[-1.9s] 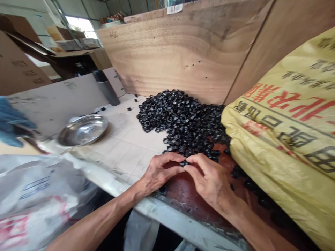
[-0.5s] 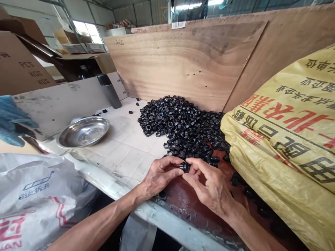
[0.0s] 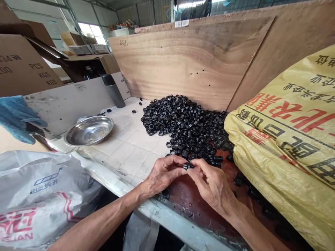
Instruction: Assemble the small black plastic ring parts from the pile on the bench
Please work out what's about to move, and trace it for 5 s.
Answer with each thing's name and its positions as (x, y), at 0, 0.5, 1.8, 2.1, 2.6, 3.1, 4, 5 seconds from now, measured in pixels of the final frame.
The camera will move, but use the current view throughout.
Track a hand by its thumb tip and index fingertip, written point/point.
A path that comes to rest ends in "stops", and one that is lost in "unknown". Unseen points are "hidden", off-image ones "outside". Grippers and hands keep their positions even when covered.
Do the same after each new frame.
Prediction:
black plastic ring part: (187, 166) (187, 167) (157, 186) (157, 186) (157, 186) (157, 186) hidden hidden
black plastic ring with cross insert: hidden hidden hidden hidden (194, 172) (191, 169) (186, 170) (191, 166)
thin black plastic ring: hidden hidden (169, 158) (177, 165) (178, 167) (183, 164) (183, 169) hidden
left hand: (187, 170)/(188, 166) (188, 171)/(187, 166) (167, 161)/(162, 161) (177, 167)/(181, 162) (178, 172)/(182, 165) (181, 169)/(180, 168) (184, 176)/(184, 170) (193, 172)/(192, 165)
right hand: (191, 170)/(192, 175) (192, 170)/(191, 169) (203, 175)/(205, 178) (202, 172)/(199, 168) (196, 173)/(192, 173) (189, 172)/(187, 164) (187, 172)/(189, 171) (196, 164)/(196, 162)

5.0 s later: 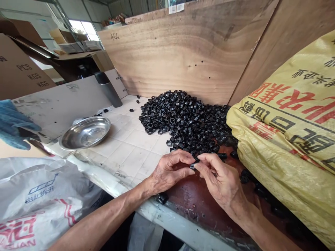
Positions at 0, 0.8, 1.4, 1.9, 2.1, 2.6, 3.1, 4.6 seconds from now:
black plastic ring with cross insert: (193, 166) (192, 162) (194, 163) (194, 162) (194, 161) (193, 163) (192, 167) (180, 195)
left hand: (196, 173)/(194, 166) (193, 167)/(191, 160) (193, 168)/(194, 162) (194, 166)/(194, 161) (194, 167)/(194, 161) (195, 170)/(195, 163) (193, 173)/(194, 165) (189, 172)/(190, 162)
right hand: (198, 164)/(198, 161) (195, 169)/(196, 171) (197, 166)/(196, 165) (197, 165)/(196, 166) (197, 163)/(196, 165) (197, 166)/(198, 167) (195, 169)/(195, 172) (196, 166)/(192, 168)

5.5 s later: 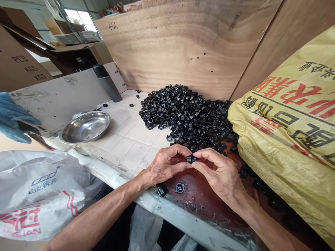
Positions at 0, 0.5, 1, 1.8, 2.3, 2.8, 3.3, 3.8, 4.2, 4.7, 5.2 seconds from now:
black plastic ring part: (191, 159) (192, 158) (192, 157) (191, 159) (192, 158) (193, 161) (191, 159) (194, 173) (174, 180) stops
left hand: (192, 167)/(190, 158) (190, 167)/(191, 158) (191, 165)/(191, 156) (191, 166)/(191, 158) (192, 166)/(191, 158) (193, 168)/(192, 159) (194, 164)/(191, 158) (190, 178)/(192, 174) (191, 160)/(194, 150) (188, 159)/(195, 156) (178, 149)/(183, 143)
right hand: (195, 161)/(195, 159) (195, 163)/(194, 159) (198, 161)/(194, 160) (198, 159)/(204, 174) (199, 158)/(201, 169) (198, 160)/(198, 163) (197, 165)/(194, 162) (196, 160)/(199, 172) (203, 163)/(201, 159) (200, 164)/(196, 161) (202, 165)/(197, 156)

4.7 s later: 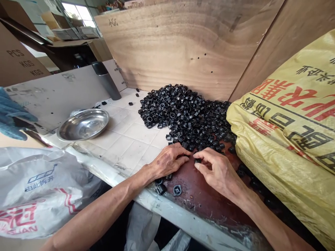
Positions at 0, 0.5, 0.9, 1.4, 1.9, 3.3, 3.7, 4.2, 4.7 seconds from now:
black plastic ring part: (198, 160) (199, 163) (196, 165) (197, 163) (192, 158) stops
left hand: (187, 158)/(194, 156) (177, 149)/(182, 143) (185, 153)/(185, 155) (177, 159)/(184, 151) (182, 162)/(190, 156) (189, 166)/(191, 159) (188, 165)/(190, 158) (187, 163)/(189, 156) (188, 165)/(191, 159)
right hand: (199, 164)/(194, 161) (200, 164)/(196, 155) (197, 166)/(192, 163) (197, 165)/(195, 162) (195, 161)/(191, 156) (195, 159)/(194, 159) (195, 159)/(194, 164) (192, 164)/(198, 171) (195, 160)/(195, 163)

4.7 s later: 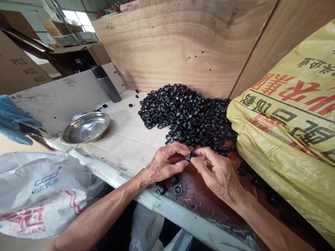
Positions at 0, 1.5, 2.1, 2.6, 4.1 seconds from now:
black plastic ring part: (190, 157) (188, 166) (189, 170) hidden hidden
left hand: (188, 165)/(190, 158) (186, 173)/(188, 170) (184, 177)/(192, 175) (171, 174)/(170, 178) (198, 157)/(189, 148)
right hand: (194, 159)/(195, 162) (190, 164)/(192, 168) (189, 166)/(191, 171) (193, 168)/(184, 163) (200, 154)/(203, 150)

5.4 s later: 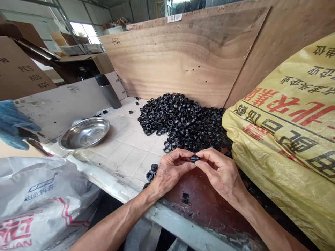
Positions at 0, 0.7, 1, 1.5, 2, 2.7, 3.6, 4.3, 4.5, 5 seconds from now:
black plastic ring part: (194, 159) (194, 159) (194, 160) (193, 158) (193, 158) (195, 160) (193, 157) (194, 158) (194, 160) (170, 179)
left hand: (197, 164)/(193, 157) (197, 165)/(194, 159) (196, 165)/(194, 158) (196, 164)/(192, 157) (196, 163)/(194, 157) (196, 165)/(196, 158) (194, 161)/(193, 155) (193, 162)/(194, 155) (194, 165)/(195, 158) (172, 182)/(173, 173)
right hand: (198, 160)/(196, 158) (197, 161)/(196, 158) (197, 159)/(197, 163) (199, 160)/(193, 157) (198, 158)/(195, 157) (199, 158)/(196, 154) (197, 163)/(202, 172) (196, 164)/(196, 159) (196, 160)/(197, 163) (183, 205)/(185, 196)

